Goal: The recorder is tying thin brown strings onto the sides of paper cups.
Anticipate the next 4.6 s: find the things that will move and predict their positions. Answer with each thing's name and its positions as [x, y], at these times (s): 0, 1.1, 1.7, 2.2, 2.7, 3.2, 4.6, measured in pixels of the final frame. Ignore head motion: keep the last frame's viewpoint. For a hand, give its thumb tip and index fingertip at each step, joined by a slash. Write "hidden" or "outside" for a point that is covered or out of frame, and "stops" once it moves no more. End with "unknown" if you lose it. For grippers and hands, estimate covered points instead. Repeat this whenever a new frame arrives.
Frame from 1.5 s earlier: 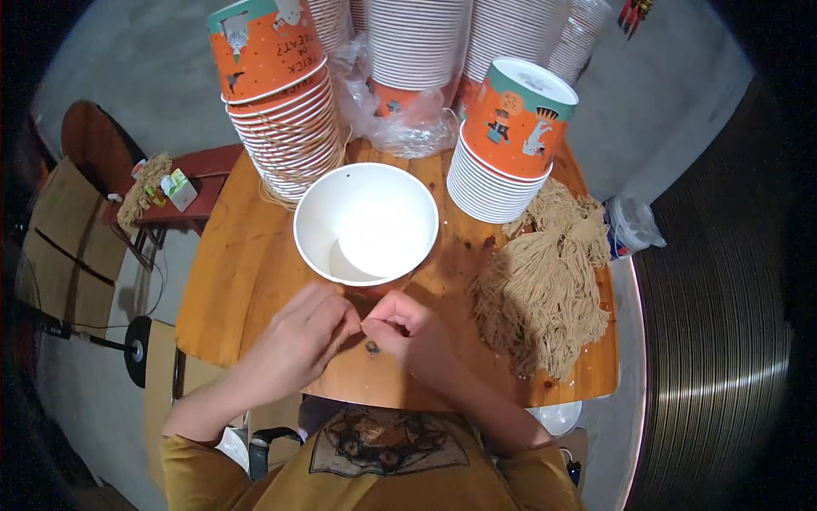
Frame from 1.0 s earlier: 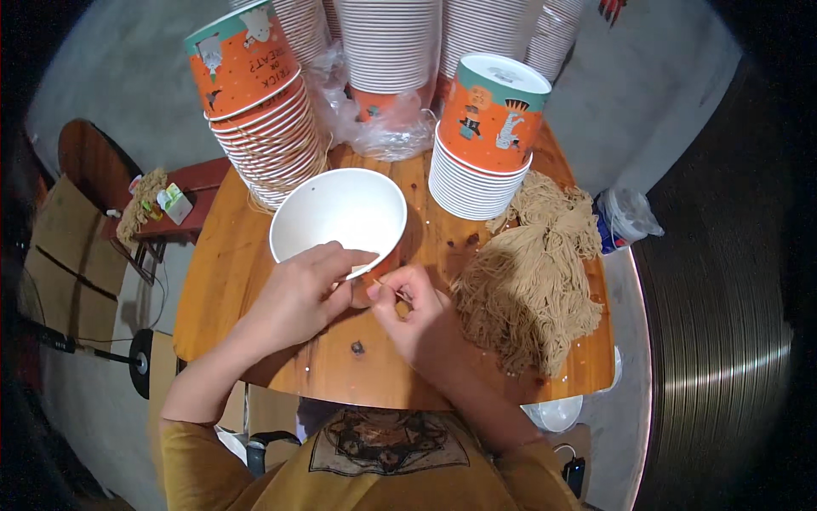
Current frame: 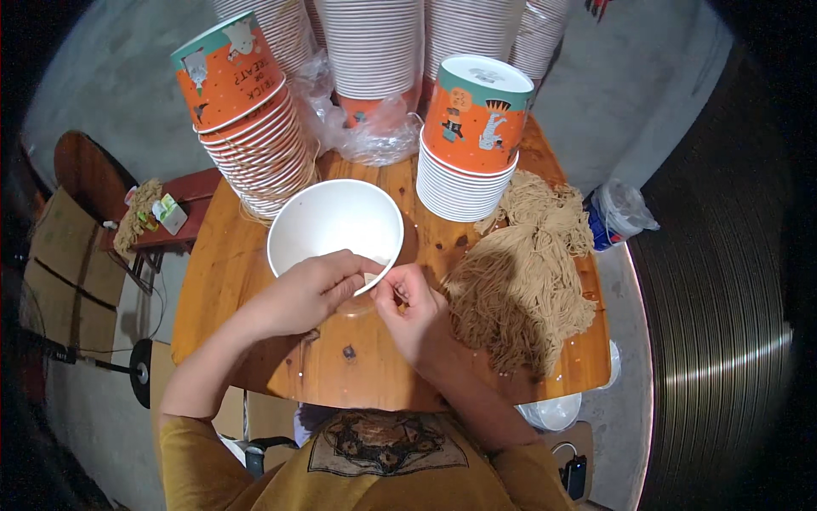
orange paper cup with white inside: [336, 236] [317, 235] [310, 259] [320, 255] [322, 256] [320, 257] [322, 245]
thin brown string: [387, 289] [370, 253] [372, 254] [397, 269] [369, 284] [401, 254] [383, 275]
left hand: [363, 285]/[377, 268] [364, 272]/[370, 258] [371, 264]/[370, 260] [390, 268]/[395, 273] [384, 266]/[388, 264] [377, 285]/[376, 263] [368, 275]/[364, 267]
right hand: [381, 286]/[391, 284] [368, 256]/[365, 260] [378, 245]/[371, 247] [410, 237]/[404, 237] [377, 287]/[388, 280] [435, 241]/[428, 238] [384, 277]/[392, 275]

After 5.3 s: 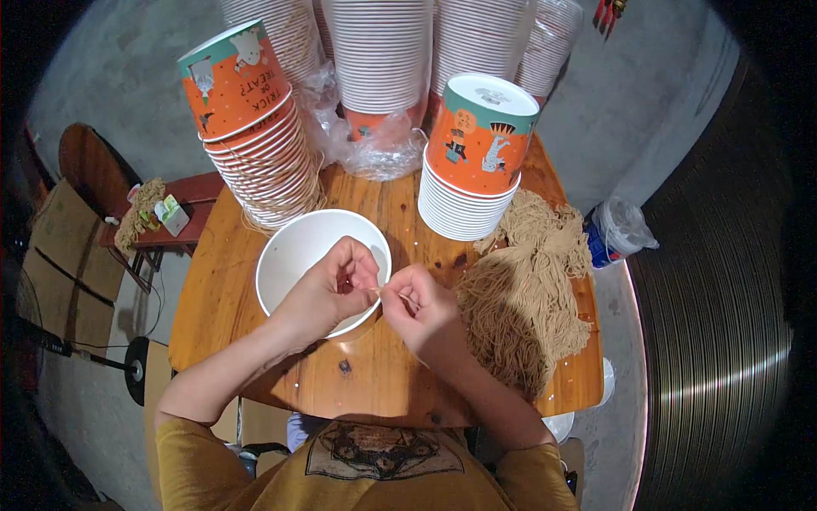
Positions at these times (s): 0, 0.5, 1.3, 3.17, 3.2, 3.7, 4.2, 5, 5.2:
thin brown string: [380, 290] [381, 288] [381, 293] [383, 297] [383, 297] [384, 304] [388, 299] [386, 308] [388, 309]
left hand: [377, 297]/[370, 275] [379, 297]/[372, 265] [375, 299]/[372, 260] [378, 305]/[374, 267] [378, 304]/[374, 266] [375, 308]/[376, 282] [367, 304]/[367, 297] [360, 295]/[361, 289] [363, 297]/[355, 289]
right hand: [386, 295]/[394, 289] [388, 291]/[392, 290] [389, 292]/[391, 286] [391, 299]/[391, 293] [391, 300]/[393, 293] [393, 294]/[397, 288] [402, 293]/[405, 290] [399, 315]/[405, 306] [410, 321]/[415, 313]

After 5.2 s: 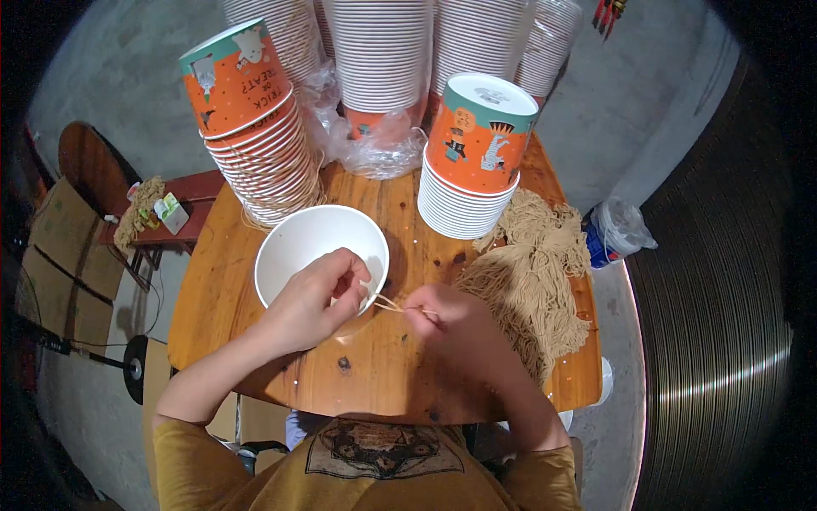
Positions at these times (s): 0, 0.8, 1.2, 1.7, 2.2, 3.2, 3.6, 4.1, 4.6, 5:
orange paper cup with white inside: [322, 258] [368, 267] [362, 264] [360, 266] [332, 281] [345, 272] [345, 272] [345, 272] [340, 262] [338, 260]
thin brown string: [388, 305] [353, 304] [350, 288] [353, 289] [355, 235] [402, 272] [382, 281] [371, 239] [352, 238] [349, 239]
left hand: [363, 293]/[355, 285] [337, 333]/[333, 320] [345, 303]/[333, 303] [346, 349]/[350, 331] [266, 285]/[275, 273] [363, 307]/[359, 286] [364, 294]/[362, 276] [381, 307]/[377, 281] [364, 324]/[378, 293] [364, 321]/[377, 290]
right hand: [410, 317]/[415, 310] [369, 269]/[373, 264] [361, 272]/[365, 268] [367, 263]/[374, 263] [416, 202]/[403, 204] [452, 205]/[441, 197] [441, 234]/[441, 215] [394, 305]/[400, 297] [393, 321]/[405, 308] [390, 310]/[400, 303]

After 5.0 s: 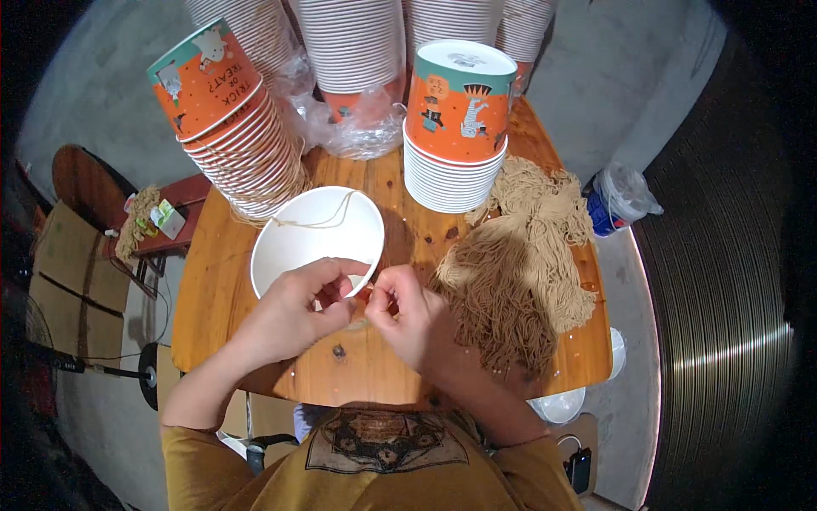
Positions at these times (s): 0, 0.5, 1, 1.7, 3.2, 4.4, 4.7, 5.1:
orange paper cup with white inside: [317, 247] [316, 246] [319, 247] [316, 261] [325, 259] [331, 253] [335, 254] [337, 256]
thin brown string: [327, 224] [328, 225] [329, 225] [312, 232] [329, 230] [379, 246] [317, 244] [395, 276]
left hand: [348, 307]/[360, 274] [347, 307]/[359, 274] [356, 303]/[364, 278] [374, 279]/[368, 281] [379, 264]/[384, 257] [402, 271]/[406, 278] [398, 270]/[404, 273] [394, 279]/[401, 264]
right hand: [376, 294]/[385, 285] [375, 291]/[382, 284] [375, 292]/[386, 283] [384, 283]/[393, 278] [390, 260]/[391, 249] [417, 275]/[425, 262] [394, 289]/[400, 286] [401, 292]/[405, 287]

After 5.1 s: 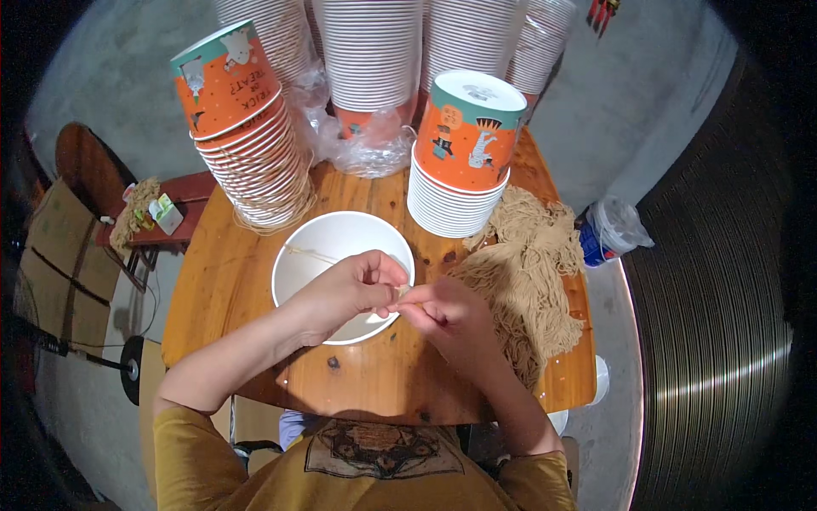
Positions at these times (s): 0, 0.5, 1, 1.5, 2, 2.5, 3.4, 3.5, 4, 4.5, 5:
left hand: [395, 297]/[402, 283] [395, 293]/[394, 280] [398, 292]/[400, 276] [389, 302]/[393, 288] [390, 296]/[384, 290] [396, 298]/[396, 282] [402, 300]/[406, 266] [402, 300]/[406, 267] [404, 300]/[406, 275] [391, 299]/[390, 289] [382, 297]/[384, 291]
right hand: [401, 310]/[405, 305] [420, 300]/[419, 295] [406, 297]/[416, 285] [407, 300]/[416, 293] [406, 303]/[418, 296] [408, 301]/[417, 295] [409, 301]/[415, 289] [408, 303]/[414, 289] [410, 300]/[416, 291] stops

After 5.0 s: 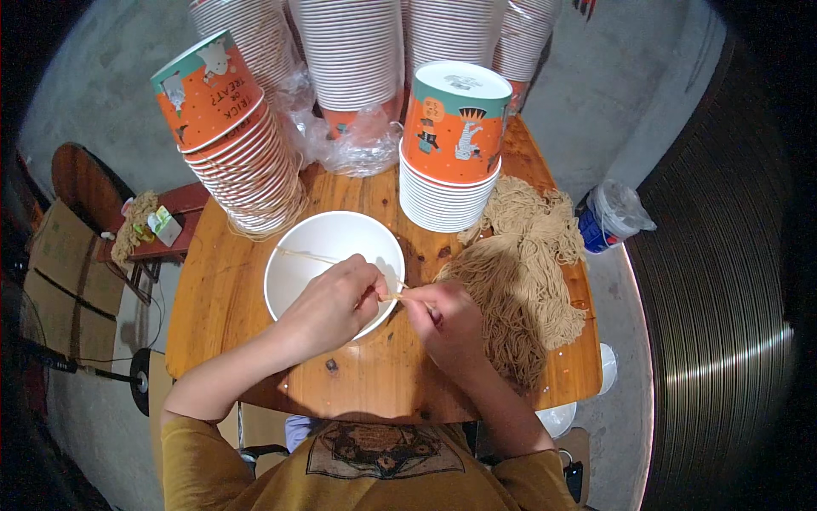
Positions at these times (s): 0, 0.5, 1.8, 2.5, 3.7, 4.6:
thin brown string: [393, 295] [397, 289] [399, 286] [395, 285] [350, 258] [368, 228]
left hand: [374, 297]/[376, 291] [388, 304]/[380, 303] [391, 299]/[382, 292] [373, 335]/[358, 322] [353, 330]/[341, 316] [330, 329]/[328, 319]
right hand: [408, 304]/[411, 295] [407, 304]/[407, 295] [408, 299]/[413, 291] [423, 302]/[423, 294] [362, 249]/[361, 243] [387, 274]/[384, 250]

